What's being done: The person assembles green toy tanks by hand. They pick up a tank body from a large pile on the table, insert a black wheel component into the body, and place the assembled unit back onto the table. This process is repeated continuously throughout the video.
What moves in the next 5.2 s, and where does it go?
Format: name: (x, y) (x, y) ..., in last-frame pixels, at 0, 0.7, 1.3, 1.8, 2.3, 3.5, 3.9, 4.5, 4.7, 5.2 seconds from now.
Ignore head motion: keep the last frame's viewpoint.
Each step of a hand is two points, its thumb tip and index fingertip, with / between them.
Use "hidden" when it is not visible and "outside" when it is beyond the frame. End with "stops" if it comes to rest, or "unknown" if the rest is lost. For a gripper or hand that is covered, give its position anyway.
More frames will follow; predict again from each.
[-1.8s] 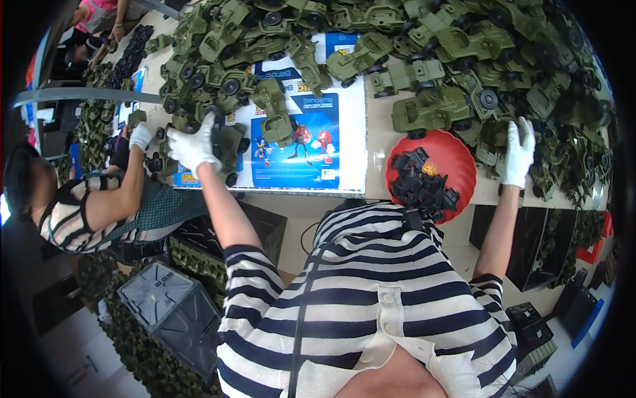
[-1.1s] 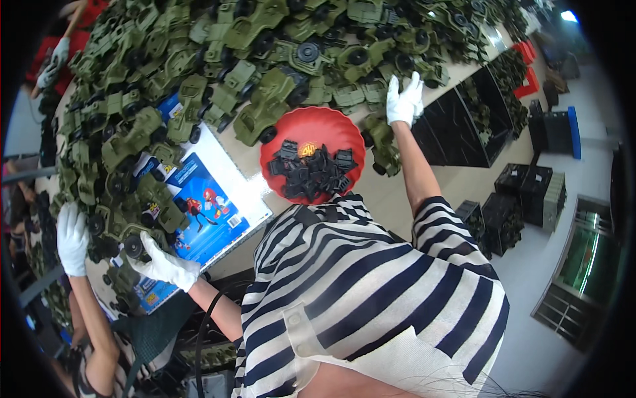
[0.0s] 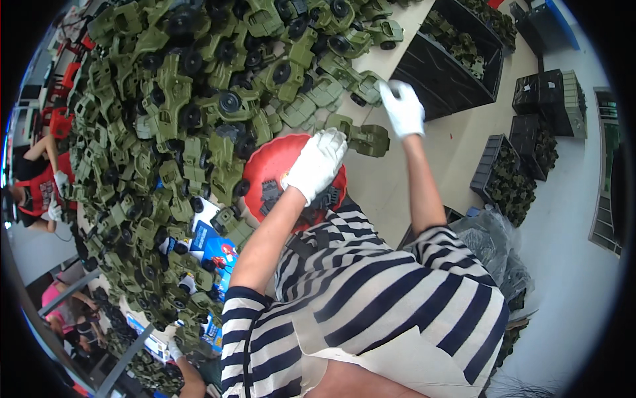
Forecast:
green toy vehicle: (358, 136) (287, 41) (272, 46) stops
green toy vehicle: (235, 227) (235, 227) (252, 226) (239, 244) (248, 254) (261, 248) (261, 251) (269, 254) (276, 252) (258, 95)
black plastic toy part: hidden hidden hidden (275, 185) (258, 183) (224, 211) (221, 215) (225, 235) (233, 231) hidden
left hand: (343, 160)/(344, 142) (288, 163)/(282, 145) (255, 224)/(226, 229) (253, 250)/(227, 248) (251, 252)/(231, 233) (252, 250)/(244, 232) (249, 248)/(234, 228) (230, 259)/(218, 228) (230, 245)/(224, 232) (205, 233)/(197, 223)
right hand: (381, 92)/(392, 87) (323, 11)/outside (296, 166)/(293, 156) (274, 196)/(274, 176) (259, 189)/(258, 181) (234, 206)/(223, 202) (230, 210)/(224, 206) (244, 242)/(220, 227) (243, 244)/(226, 227) (251, 86)/(237, 90)

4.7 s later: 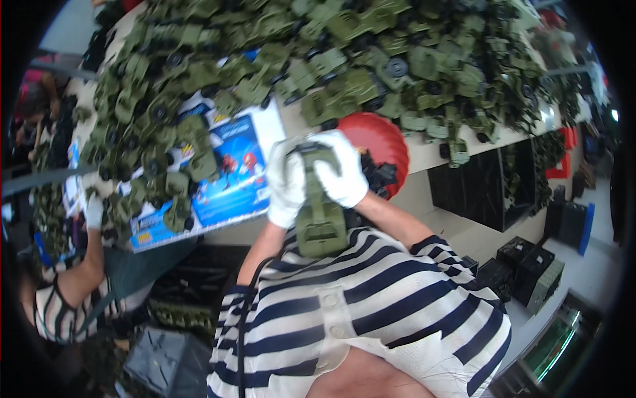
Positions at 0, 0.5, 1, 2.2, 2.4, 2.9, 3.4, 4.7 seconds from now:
green toy vehicle: (318, 197) (444, 86) hidden hidden hidden hidden hidden hidden
green toy vehicle: (199, 147) (199, 147) (197, 139) (283, 196) (296, 192) (297, 192) (305, 195) (326, 200)
black plastic toy part: hidden hidden hidden (337, 129) (321, 130) (321, 135) (329, 133) (314, 146)
left hand: (296, 156)/(295, 142) (268, 127)/(262, 112) (215, 149)/(184, 144) (293, 197)/(290, 159) (308, 193)/(310, 155) (314, 191)/(314, 153) (323, 188)/(318, 151) (325, 182)/(304, 138)
right hand: (311, 166)/(312, 139) (447, 82)/(423, 70) (468, 83)/(456, 78) (325, 132)/(327, 116) (311, 139)/(310, 122) (340, 148)/(334, 135) (347, 141)/(331, 123) (319, 179)/(319, 135)

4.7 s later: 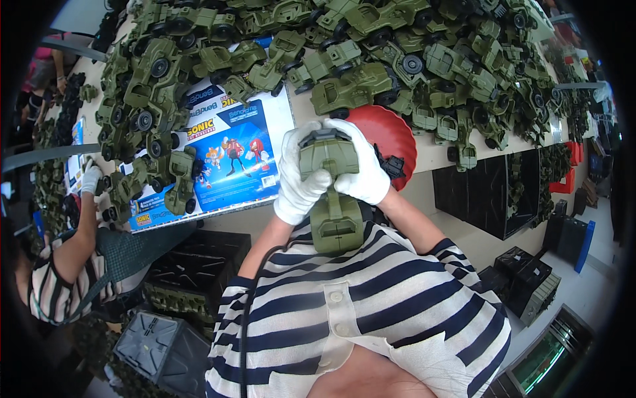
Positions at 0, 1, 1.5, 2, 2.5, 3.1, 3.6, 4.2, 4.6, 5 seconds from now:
green toy vehicle: (333, 191) (515, 47) hidden hidden hidden hidden hidden hidden hidden hidden
green toy vehicle: hidden hidden (170, 100) (177, 86) (264, 150) (229, 135) (276, 174) (302, 187) (307, 185) (308, 183)
black plastic toy part: hidden hidden hidden hidden hidden (383, 137) (339, 122) (331, 131) (331, 122) (327, 121)
left hand: (334, 173)/(314, 126) (295, 123)/(290, 109) (242, 131)/(228, 123) (196, 110)/(167, 105) (251, 163)/(247, 129) (239, 123)/(217, 133) (282, 183)/(269, 143) (306, 196)/(312, 153) (316, 186)/(314, 149) (318, 177)/(315, 145)
right hand: (327, 170)/(330, 125) (524, 60)/(528, 70) (516, 66)/(540, 70) (516, 76)/(537, 79) (374, 149)/(378, 144) (390, 130)/(388, 124) (347, 121)/(347, 108) (341, 140)/(320, 120) (348, 129)/(332, 119) (349, 130)/(333, 118)

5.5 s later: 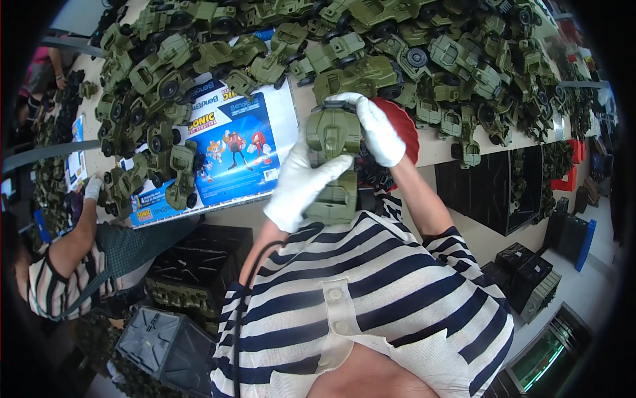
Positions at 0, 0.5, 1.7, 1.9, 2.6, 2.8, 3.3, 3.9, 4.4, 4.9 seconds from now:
green toy vehicle: (332, 164) (333, 179) hidden hidden hidden hidden hidden hidden hidden hidden
green toy vehicle: hidden hidden hidden (165, 139) (256, 132) (255, 125) (254, 130) (273, 170) (305, 170) (308, 173)
black plastic toy part: (336, 105) (329, 122) hidden hidden hidden hidden hidden hidden hidden hidden
black plastic toy part: hidden hidden hidden hidden (360, 128) (368, 121) (365, 123) (348, 108) (345, 108) (335, 111)
left hand: (340, 155)/(317, 118) (320, 141)/(317, 115) (221, 126)/(192, 122) (189, 125)/(147, 138) (279, 140)/(263, 106) (256, 143)/(276, 123) (255, 118)/(244, 114) (270, 166)/(274, 140) (312, 167)/(313, 128) (320, 166)/(319, 129)
right hand: (357, 102)/(333, 103) (324, 153)/(331, 113) (426, 95)/(422, 80) (382, 158)/(392, 121) (375, 124)/(375, 119) (381, 120)/(379, 116) (372, 140)/(377, 116) (347, 119)/(344, 100) (355, 121)/(340, 103) (351, 119)/(331, 105)

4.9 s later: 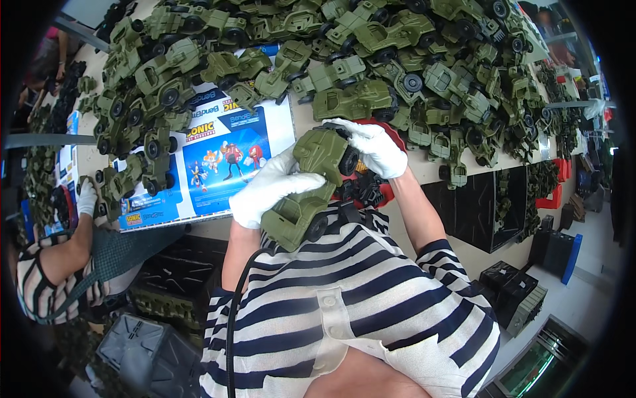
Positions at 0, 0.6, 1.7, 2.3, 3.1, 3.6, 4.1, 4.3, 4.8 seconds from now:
green toy vehicle: (308, 187) (327, 182) outside outside hidden hidden hidden hidden hidden
green toy vehicle: hidden hidden hidden hidden (166, 131) (230, 148) (252, 162) (269, 173) (295, 191)
black plastic toy part: hidden hidden hidden hidden hidden hidden (340, 151) (346, 142) (317, 146)
left hand: (321, 180)/(320, 146) (333, 171)/(305, 114) (279, 131)/(273, 122) (262, 164)/(246, 152) (194, 135)/(149, 142) (236, 133)/(225, 106) (265, 158)/(248, 136) (281, 176)/(266, 134) (305, 202)/(308, 153)
right hand: (351, 138)/(331, 124) (340, 129)/(321, 118) outside outside (403, 110)/(403, 95) (362, 154)/(363, 146) (339, 161)/(339, 150) (342, 148)/(338, 135) (336, 168)/(312, 135)

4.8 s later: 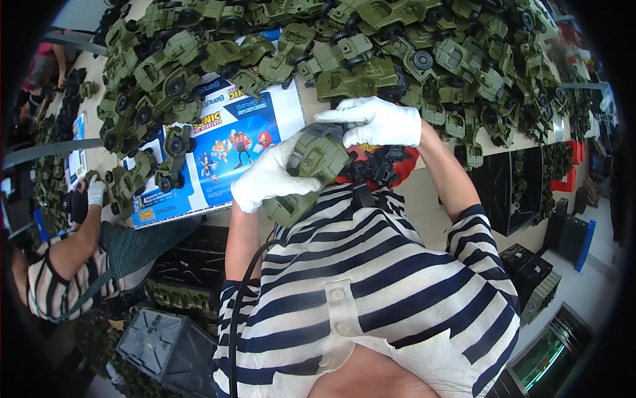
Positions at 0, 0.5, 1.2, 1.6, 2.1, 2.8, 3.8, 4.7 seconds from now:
green toy vehicle: (306, 176) (312, 178) (320, 178) (335, 164) (336, 181) hidden hidden hidden
green toy vehicle: (174, 157) (174, 157) (174, 157) (174, 157) (174, 157) (174, 157) (237, 146) (244, 156)
black plastic toy part: (326, 129) (339, 111) (339, 115) (329, 108) (328, 128) hidden hidden hidden
left hand: (317, 188)/(317, 137) (319, 177)/(322, 143) (333, 173)/(327, 137) (346, 158)/(305, 107) (326, 140)/(315, 115) (264, 129)/(264, 125) (257, 161)/(250, 137) (240, 158)/(213, 147)
right hand: (347, 151)/(320, 118) (354, 120)/(338, 101) (362, 125)/(341, 110) (351, 101)/(327, 101) (333, 144)/(332, 115) unknown

